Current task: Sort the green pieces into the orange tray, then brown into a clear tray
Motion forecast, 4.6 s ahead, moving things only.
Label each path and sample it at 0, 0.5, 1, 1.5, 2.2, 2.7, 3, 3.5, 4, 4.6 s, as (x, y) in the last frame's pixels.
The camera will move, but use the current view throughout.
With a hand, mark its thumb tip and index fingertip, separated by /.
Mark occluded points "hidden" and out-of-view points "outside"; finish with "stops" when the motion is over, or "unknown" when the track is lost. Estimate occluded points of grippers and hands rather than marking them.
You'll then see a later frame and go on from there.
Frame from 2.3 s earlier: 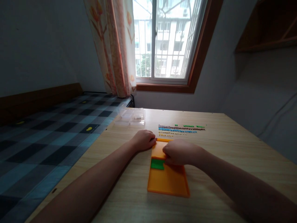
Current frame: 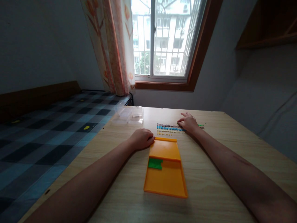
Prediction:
small green piece: (174, 124) (174, 124) (174, 124) (174, 124) (174, 124) (172, 171) (170, 168) (166, 164) (162, 162) (162, 162)
right hand: (178, 123)/(178, 122) (178, 123)/(178, 122) (179, 122)/(178, 121) (174, 145)/(173, 147) (177, 170)/(175, 176) (176, 171)/(175, 176) (173, 172)/(176, 177) (170, 165)/(168, 168) (170, 170)/(162, 170) (170, 169)/(162, 170)

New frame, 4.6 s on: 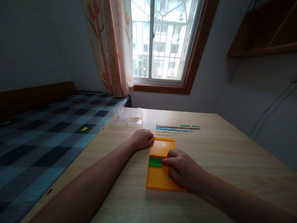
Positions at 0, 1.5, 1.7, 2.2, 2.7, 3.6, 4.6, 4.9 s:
right hand: (170, 167)/(163, 168) (173, 179)/(172, 182) (173, 179)/(172, 181) (172, 177)/(170, 179) (171, 177)/(169, 179) (170, 176)/(169, 178) (170, 175)/(167, 177) (176, 170)/(167, 173)

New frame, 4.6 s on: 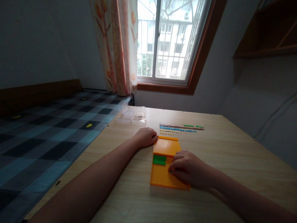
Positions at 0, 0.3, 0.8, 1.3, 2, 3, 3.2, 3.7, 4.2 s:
small green piece: hidden (171, 170) (168, 165) (167, 164) (165, 162) (164, 162) (164, 162) hidden hidden
right hand: (173, 173)/(171, 175) (179, 168)/(170, 171) (179, 164)/(171, 167) (178, 165)/(168, 167) (176, 162)/(167, 164) (207, 127)/(204, 122) (207, 120)/(209, 119) (208, 119)/(211, 118) (204, 119)/(205, 118)

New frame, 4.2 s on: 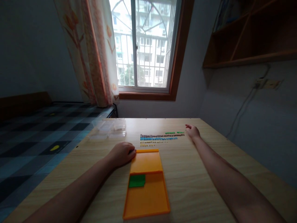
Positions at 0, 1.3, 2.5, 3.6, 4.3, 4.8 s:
right hand: (185, 126)/(186, 124) (179, 129)/(180, 128) (180, 131)/(181, 130) (159, 167)/(157, 171) (155, 192)/(154, 196) (162, 191)/(154, 198)

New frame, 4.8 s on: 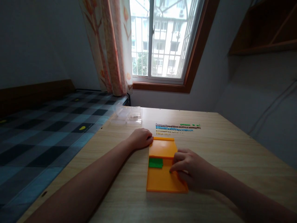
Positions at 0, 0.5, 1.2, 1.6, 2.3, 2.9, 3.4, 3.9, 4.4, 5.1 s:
small green piece: hidden (169, 167) (168, 167) (168, 167) (166, 167) (163, 167) stops
right hand: (178, 172)/(171, 177) (180, 168)/(170, 171) (179, 168)/(170, 171) (179, 169)/(169, 172) (179, 169)/(168, 172) (174, 169)/(163, 172) (173, 168)/(163, 170) stops

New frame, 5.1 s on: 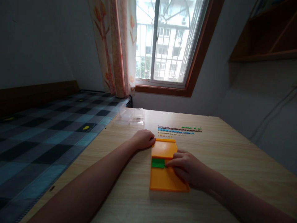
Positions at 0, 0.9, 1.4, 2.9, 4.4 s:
right hand: (175, 167)/(165, 169) (175, 167)/(165, 168) (176, 168)/(168, 172) (200, 131)/(196, 127) (182, 125)/(183, 125)

